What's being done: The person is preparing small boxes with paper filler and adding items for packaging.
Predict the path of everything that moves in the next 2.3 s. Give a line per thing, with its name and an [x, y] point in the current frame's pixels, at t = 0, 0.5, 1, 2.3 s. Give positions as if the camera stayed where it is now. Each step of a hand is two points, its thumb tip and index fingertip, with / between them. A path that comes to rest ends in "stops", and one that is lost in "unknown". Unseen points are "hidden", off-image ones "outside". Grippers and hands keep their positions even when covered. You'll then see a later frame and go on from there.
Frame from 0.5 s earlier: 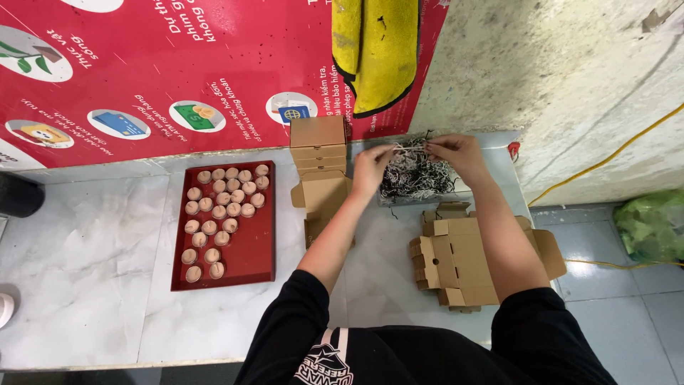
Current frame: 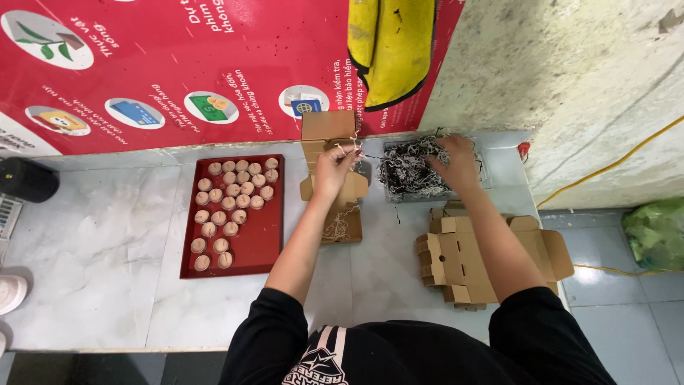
small tuft of shredded paper filler: [351, 152] [323, 162] [333, 222] [324, 227]
left hand: [355, 152]/[359, 146] [320, 166]/[326, 162] [325, 226]/[336, 219] [396, 169]/[398, 163]
right hand: [430, 159]/[436, 141] [434, 159]/[435, 154] [447, 160]/[451, 153] [421, 168]/[414, 158]

